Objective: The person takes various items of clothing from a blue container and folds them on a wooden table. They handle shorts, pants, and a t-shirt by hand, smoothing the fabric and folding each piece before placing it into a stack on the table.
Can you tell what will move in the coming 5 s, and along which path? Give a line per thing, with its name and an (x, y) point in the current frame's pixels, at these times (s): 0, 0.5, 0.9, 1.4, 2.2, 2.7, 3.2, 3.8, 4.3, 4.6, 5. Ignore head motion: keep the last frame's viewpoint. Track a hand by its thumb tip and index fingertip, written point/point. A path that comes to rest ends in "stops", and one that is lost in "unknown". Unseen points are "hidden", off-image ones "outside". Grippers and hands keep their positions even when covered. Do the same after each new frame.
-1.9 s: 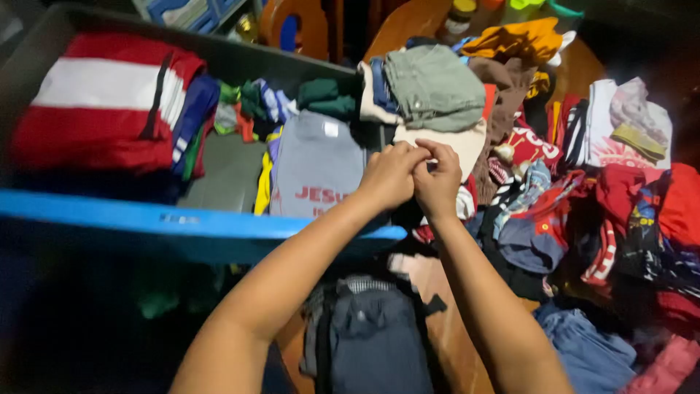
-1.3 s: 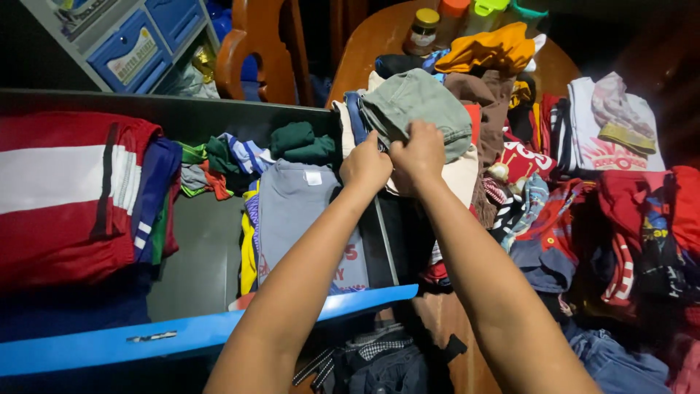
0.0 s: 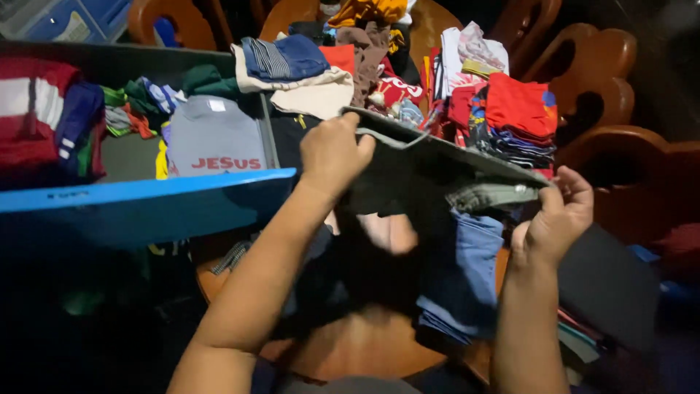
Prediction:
sage green shorts: (437, 181) (457, 212) (462, 231) (453, 211) (408, 270) (412, 216) (409, 205) (382, 179) (328, 299) (308, 261) (315, 258)
left hand: (367, 135)/(353, 130) (385, 172)/(376, 165) (386, 194)/(377, 201) (374, 161)/(363, 162) (396, 162)/(418, 189) (378, 213)/(368, 160) (399, 228)/(376, 164) (327, 240)/(327, 211) (297, 327)/(304, 322) (293, 321)/(284, 308) (290, 318)/(287, 314)
right hand: (544, 187)/(564, 172) (565, 185)/(580, 157) (573, 170)/(594, 158) (555, 188)/(580, 165) (457, 200)/(440, 151) (493, 144)/(483, 171) (458, 190)/(450, 160) (415, 181)/(412, 139) (385, 362)/(360, 363) (331, 254)/(326, 245) (341, 252)/(349, 232)

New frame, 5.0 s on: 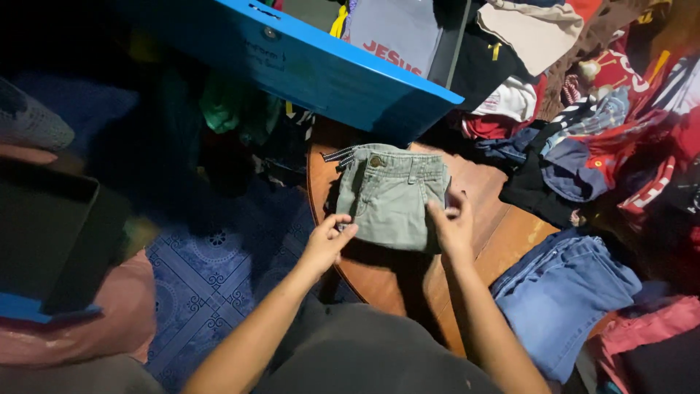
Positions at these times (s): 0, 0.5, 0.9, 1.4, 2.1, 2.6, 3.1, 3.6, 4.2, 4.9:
sage green shorts: (392, 199) (427, 177) (395, 200) (386, 186) stops
blue jeans with striped waistband and yellow 5: outside outside outside outside outside outside outside outside outside (691, 250)
left hand: (353, 231)/(351, 227) (377, 215)/(358, 216) (355, 219)/(344, 224) (397, 187)/(407, 164) (456, 127)/(472, 109) (490, 9)/outside outside (603, 80)/(671, 42) (631, 121)/(649, 89) (537, 167)/(544, 130)
right hand: (429, 205)/(445, 192) (463, 207)/(475, 191) (429, 224)/(457, 199) (395, 202)/(405, 174) (463, 127)/(475, 106) (491, 13)/outside outside outside outside outside

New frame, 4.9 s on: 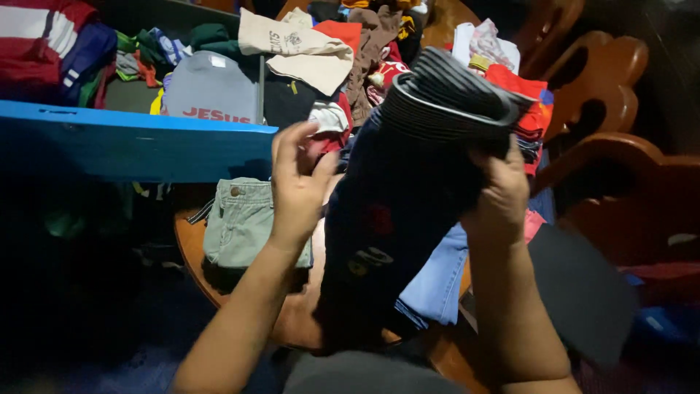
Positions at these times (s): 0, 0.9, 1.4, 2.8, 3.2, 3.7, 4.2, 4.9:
blue jeans with striped waistband and yellow 5: (416, 181) (479, 157) (478, 204) (432, 217) (439, 191) (455, 200) (499, 230) (435, 247)
left hand: (329, 161)/(313, 133) (362, 139)/(367, 111) (331, 218)/(351, 194) (386, 192)/(394, 181) (405, 176)/(401, 164) (429, 198)/(419, 143) (453, 287)/(457, 259) (401, 271)/(389, 246)
right hand: (473, 144)/(479, 113) (607, 110)/(590, 82) (641, 131)/(626, 97) (477, 212)/(464, 189) (483, 190)/(487, 160) (494, 202)/(534, 155) (544, 208)/(550, 180) (464, 245)/(499, 220)

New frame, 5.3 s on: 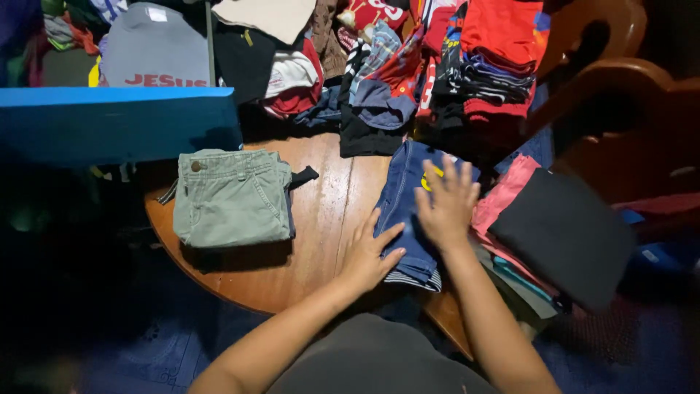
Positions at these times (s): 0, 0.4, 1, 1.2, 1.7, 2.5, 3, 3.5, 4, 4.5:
brown shorts: (326, 35) (326, 35) (326, 35) (326, 35) (326, 35) outside (321, 74) (370, 118) (364, 160) (358, 195)
left hand: (402, 253)/(401, 226) (399, 257)/(396, 237) (325, 181)/(322, 162) (309, 139)/(307, 117) (326, 57)/(324, 39) (321, 82)/(310, 47) (321, 120)/(309, 79) (370, 130)/(386, 116) (283, 73)/(295, 58) (267, 115)/(306, 97)
right hand: (418, 194)/(429, 164) (402, 199)/(415, 170) (323, 151)/(329, 123) (315, 109)/(319, 98) (335, 69)/(335, 63) outside (397, 103)/(402, 77) (380, 160)/(439, 98) (487, 121)/(502, 81) (458, 216)/(461, 182)

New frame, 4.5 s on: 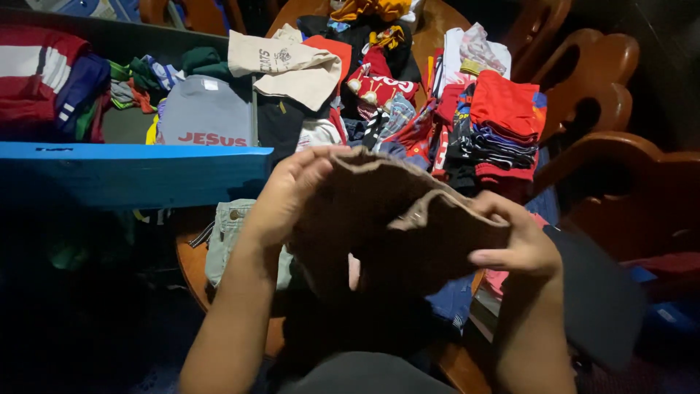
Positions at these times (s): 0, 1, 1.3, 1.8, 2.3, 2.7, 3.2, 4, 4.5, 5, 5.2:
brown shorts: (394, 230) (401, 228) (419, 192) (442, 169) (427, 181) (459, 198) (434, 294) (419, 248) (418, 243) (432, 210) (393, 241)
left hand: (323, 165)/(347, 151) (433, 153)/(453, 145) (334, 131)/(352, 138) (352, 188)/(354, 184) (348, 176)/(368, 167) (363, 182)/(364, 183) (393, 254)/(397, 242) (402, 288)/(382, 264) (404, 270)/(398, 263) (453, 280)/(431, 267) (382, 276)/(367, 270)
right hand: (472, 255)/(474, 225) (487, 223)/(468, 180) (484, 141)/(496, 134) (522, 138)/(555, 119) (497, 150)/(517, 129) (616, 251)/(625, 224) (498, 384)/(486, 353) (427, 212)/(435, 193) (434, 230)/(426, 233) (467, 219)/(440, 209) (432, 235)/(400, 223)

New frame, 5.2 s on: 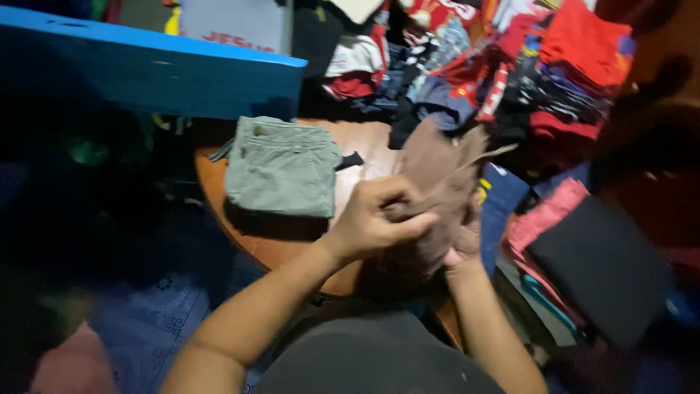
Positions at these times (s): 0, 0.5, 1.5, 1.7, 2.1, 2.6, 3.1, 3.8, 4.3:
brown shorts: (435, 192) (310, 139) (297, 162) stops
dark blue denim jeans: (385, 82) (385, 82) (385, 82) (385, 82) (385, 82) (385, 82) (405, 53) (458, 48) (424, 63)
left hand: (428, 223)/(411, 214) (255, 197)/(252, 200) (304, 180)/(304, 154) (302, 181)/(303, 151) (346, 155)/(350, 132) (411, 118)/(422, 110) (382, 83)/(385, 71) (378, 71)/(389, 75) (394, 80)/(392, 72)
right hand: (477, 192)/(442, 174) (343, 117)/(376, 82) (302, 183)/(307, 147) (303, 185)/(307, 149) (364, 146)/(361, 135) (406, 124)/(395, 116) (380, 110)/(384, 102) (508, 78)/(507, 61) (433, 130)/(437, 129)

